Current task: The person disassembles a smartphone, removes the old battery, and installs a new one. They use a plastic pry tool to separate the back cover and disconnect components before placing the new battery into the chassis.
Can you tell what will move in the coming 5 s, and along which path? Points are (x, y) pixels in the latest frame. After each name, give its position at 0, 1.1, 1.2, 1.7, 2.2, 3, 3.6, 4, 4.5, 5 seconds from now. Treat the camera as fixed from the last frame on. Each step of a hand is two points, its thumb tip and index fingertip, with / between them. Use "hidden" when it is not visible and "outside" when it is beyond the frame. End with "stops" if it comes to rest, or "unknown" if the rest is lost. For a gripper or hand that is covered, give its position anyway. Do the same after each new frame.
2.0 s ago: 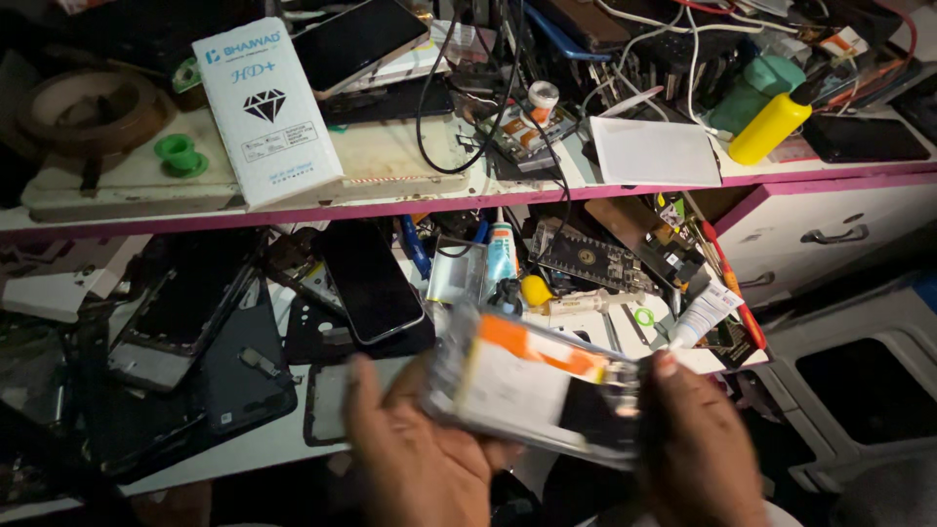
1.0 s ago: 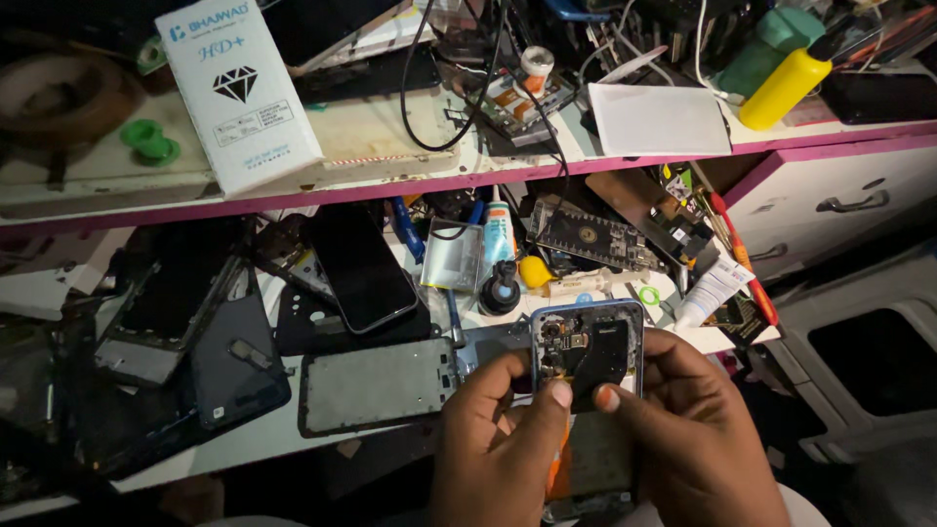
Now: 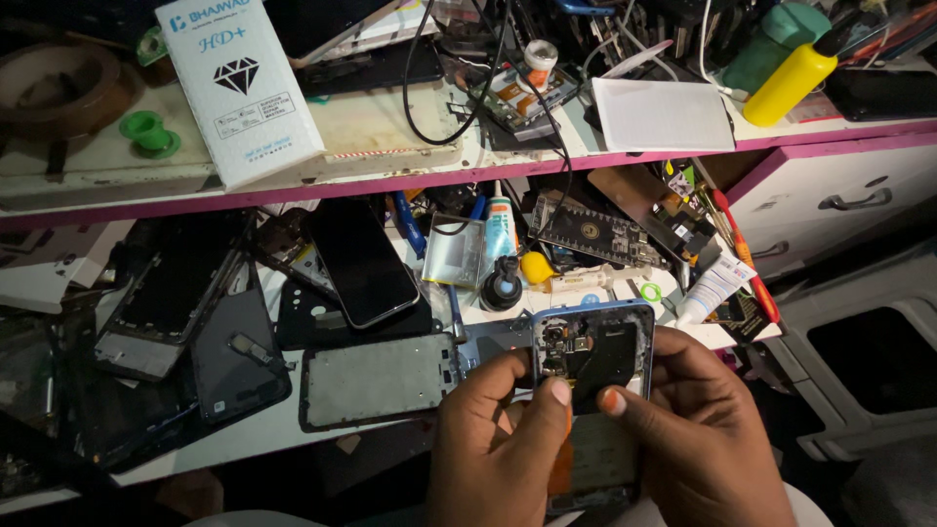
left hand: (564, 386)/(578, 373) (574, 397)/(583, 371) (571, 398)/(582, 371) (565, 401)/(578, 367) (589, 414)/(588, 363) (569, 393)/(588, 371) (565, 407)/(590, 363) (560, 399)/(585, 374) (549, 387)/(564, 380) (573, 404)/(577, 360)

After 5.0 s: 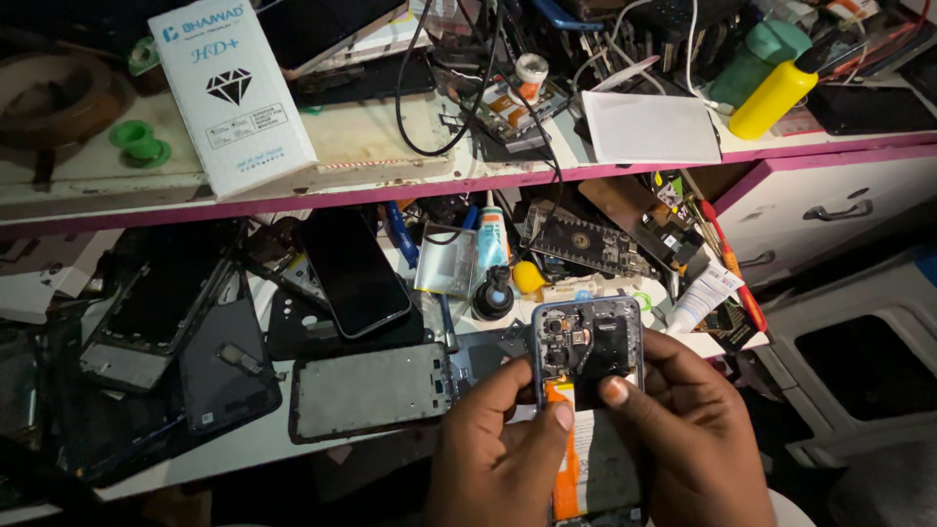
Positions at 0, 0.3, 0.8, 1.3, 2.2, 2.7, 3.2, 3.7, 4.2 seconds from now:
opened blue smartphone with orange and white battery: (590, 411) (514, 368) (512, 366) (479, 363) (456, 369) (509, 386) (544, 411) (542, 418) (537, 419)
silver camera lens cover: hidden (571, 331) (571, 331) (571, 331) (583, 330) (620, 330) (641, 326) (633, 333) (617, 341)
left hand: (565, 409)/(568, 365) (497, 367)/(489, 329) (506, 391)/(456, 319) (477, 394)/(430, 334) (448, 393)/(416, 346) (497, 392)/(466, 342) (527, 380)/(528, 372) (520, 382)/(532, 384) (513, 381)/(523, 396)
right hand: (612, 391)/(610, 334) (590, 409)/(590, 347) (585, 416)/(571, 366) (638, 394)/(624, 355) (574, 352)/(596, 329) (623, 334)/(622, 319) (678, 347)/(664, 323) (669, 355)/(661, 332) (648, 364)/(652, 338)

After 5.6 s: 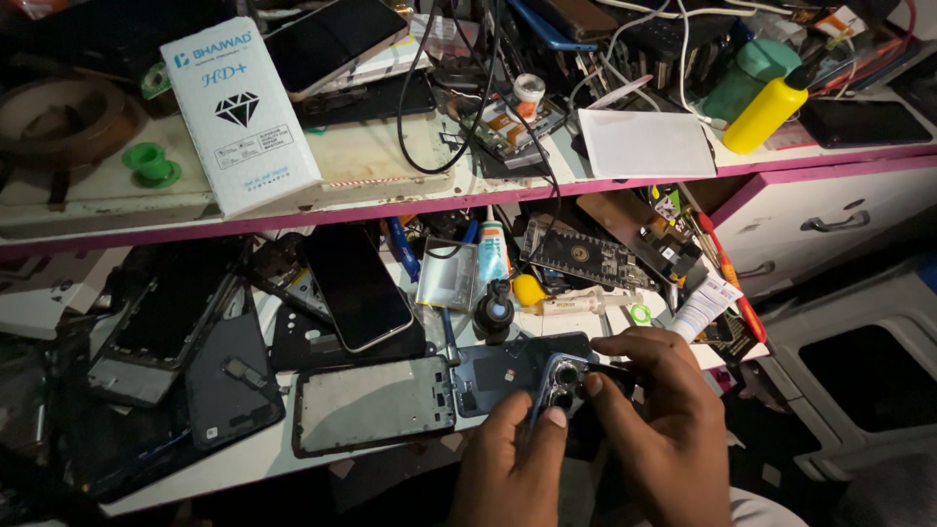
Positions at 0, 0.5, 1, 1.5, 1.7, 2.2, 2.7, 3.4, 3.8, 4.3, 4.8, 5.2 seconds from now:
opened blue smartphone with orange and white battery: (568, 446) (569, 444) (571, 446) (574, 447) (581, 452) (592, 461) (593, 466) (608, 456) (608, 454) (617, 450) (619, 445) (603, 434)
silver camera lens cover: (567, 384) (568, 384) (571, 386) (571, 390) (575, 395) (578, 404) (570, 402) (592, 393) (587, 394) (595, 384) (601, 381) (580, 371)
left hand: (558, 415)/(557, 426) (555, 411)/(558, 416) (561, 411)/(569, 409) (559, 413)/(566, 411) (562, 418)/(562, 421) (550, 417)/(547, 410) (560, 412)/(557, 429) (567, 445)/(595, 421) (565, 434)/(590, 412) (576, 437)/(607, 424) (594, 462)/(610, 388) (573, 445)/(580, 374)
right hand: (590, 381)/(599, 347) (594, 388)/(597, 342) (592, 385)/(594, 340) (589, 388)/(595, 339) (588, 393)/(601, 341) (587, 398)/(607, 341) (581, 403)/(585, 328) (611, 390)/(618, 332) (610, 397)/(624, 332) (613, 389)/(632, 327) (617, 379)/(645, 312) (599, 377)/(636, 328)

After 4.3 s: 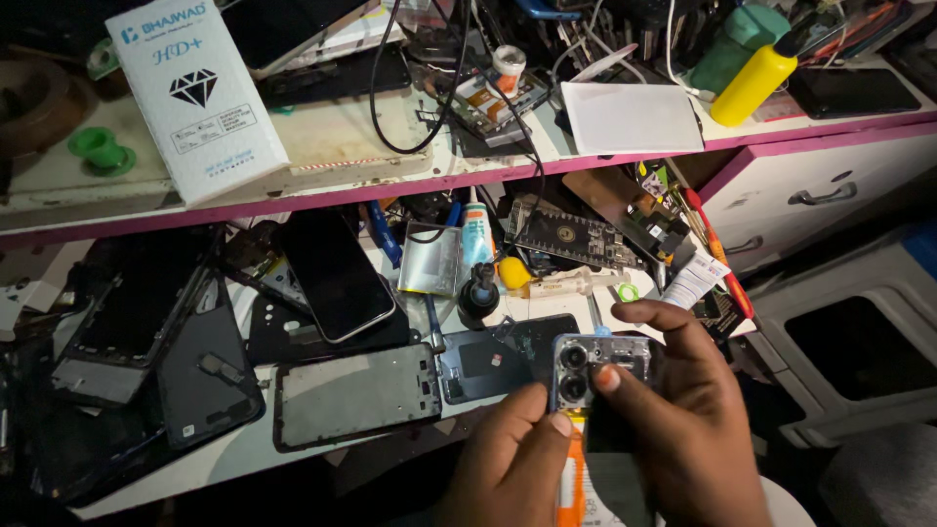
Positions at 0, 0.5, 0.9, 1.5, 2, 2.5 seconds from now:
opened blue smartphone with orange and white battery: (603, 439) (605, 433) (589, 423) (565, 390) (564, 394) (567, 399)
silver camera lens cover: (580, 372) (586, 368) (564, 359) (539, 338) (548, 346) (551, 350)
left hand: (562, 427)/(593, 412) (580, 451)/(595, 375) (559, 435)/(565, 361) (543, 416)/(540, 347) (549, 409)/(536, 344) (552, 409)/(541, 347)
right hand: (599, 376)/(617, 312) (602, 366)/(630, 296) (583, 365)/(621, 313) (539, 390)/(599, 287) (549, 390)/(599, 293) (548, 400)/(599, 299)

